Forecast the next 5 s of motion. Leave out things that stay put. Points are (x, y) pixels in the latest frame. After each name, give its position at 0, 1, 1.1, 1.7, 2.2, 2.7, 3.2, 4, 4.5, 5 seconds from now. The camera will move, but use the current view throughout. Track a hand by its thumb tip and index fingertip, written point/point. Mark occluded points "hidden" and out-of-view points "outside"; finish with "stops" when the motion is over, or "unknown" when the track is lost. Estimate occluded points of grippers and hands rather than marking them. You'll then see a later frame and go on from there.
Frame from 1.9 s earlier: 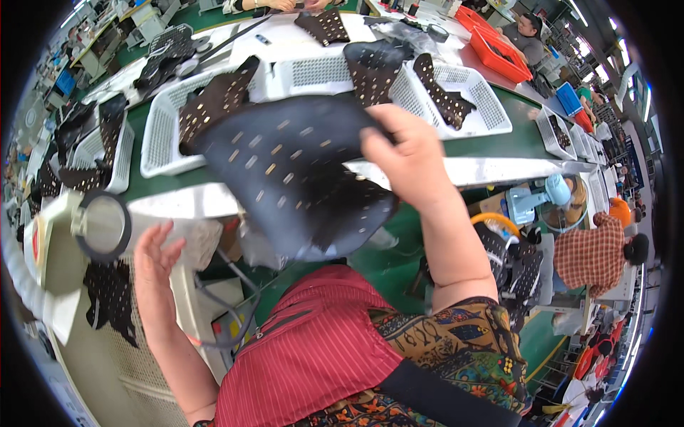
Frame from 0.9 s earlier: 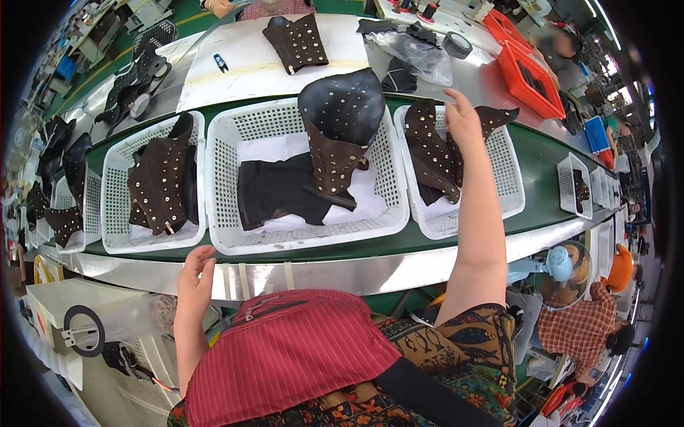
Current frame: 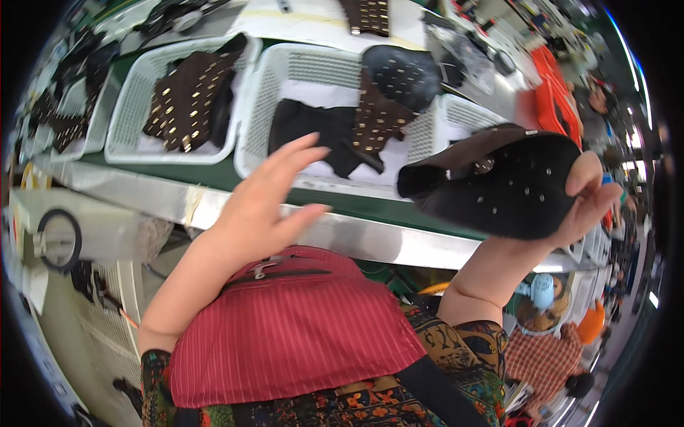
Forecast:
studded brown boot upper with dark lining: (494, 181) (115, 363) (112, 366) (116, 344) (125, 328) (126, 325) (125, 326) (124, 334) (123, 335) (121, 343)
black and silver spray gun: (103, 290) (103, 290) (103, 290) (103, 290) (115, 270) (88, 308) (84, 318) (99, 334) (99, 335) (105, 346)
left hand: (311, 209)/(316, 155) (114, 372)/(101, 363) (114, 380)/(103, 371) (104, 363)/(105, 363) (100, 344)/(106, 340) (102, 342)/(107, 338) (102, 341)/(106, 335) (104, 347)/(106, 340) (105, 350)/(107, 343) (111, 369)/(112, 361)
right hand: (613, 186)/(566, 184) (88, 308)/(71, 298) (81, 308)/(69, 301) (90, 325)/(80, 315) (119, 287)/(124, 271) (101, 330)/(98, 318) (94, 333)/(89, 320) (107, 342)/(102, 330) (109, 342)/(104, 330) (117, 354)/(113, 346)

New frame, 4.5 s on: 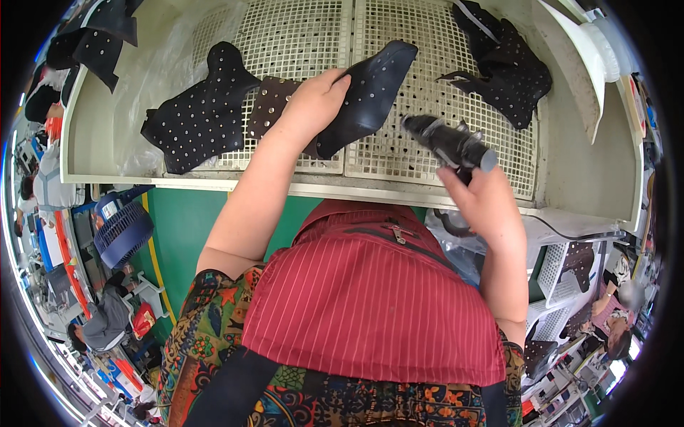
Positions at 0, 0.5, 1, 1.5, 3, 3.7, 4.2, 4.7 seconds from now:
studded brown boot upper with dark lining: (353, 104) (346, 104) (330, 107) (337, 106) (391, 143) (388, 103) (343, 95) (360, 118)
black and silver spray gun: (450, 144) (439, 165) (378, 147) (386, 152) (471, 178) stops
left hand: (347, 77)/(348, 75) (317, 97)/(322, 88) (291, 121)/(292, 106) (294, 119)/(301, 105) (363, 89)/(368, 78) (325, 153)/(352, 159) (265, 84)/(278, 66) (332, 67)/(336, 68)
right hand: (443, 175)/(453, 156) (430, 198)/(428, 172) (385, 181)/(381, 153) (399, 183)/(396, 156) (494, 144)/(504, 134) (439, 45)/(431, 33) (419, 80)/(409, 77) (387, 100)/(397, 94)

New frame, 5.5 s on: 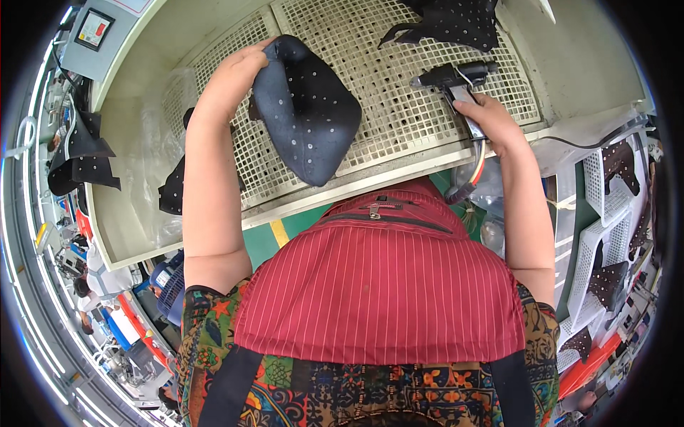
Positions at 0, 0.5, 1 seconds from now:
studded brown boot upper with dark lining: (305, 109) (309, 107) (317, 95)
black and silver spray gun: (455, 79) (383, 66) (342, 88)
left hand: (264, 58)/(278, 41) (272, 56)/(290, 42) (284, 47)/(294, 53)
right hand: (454, 105)/(457, 101) (391, 106)/(392, 80) (383, 112)/(388, 81)

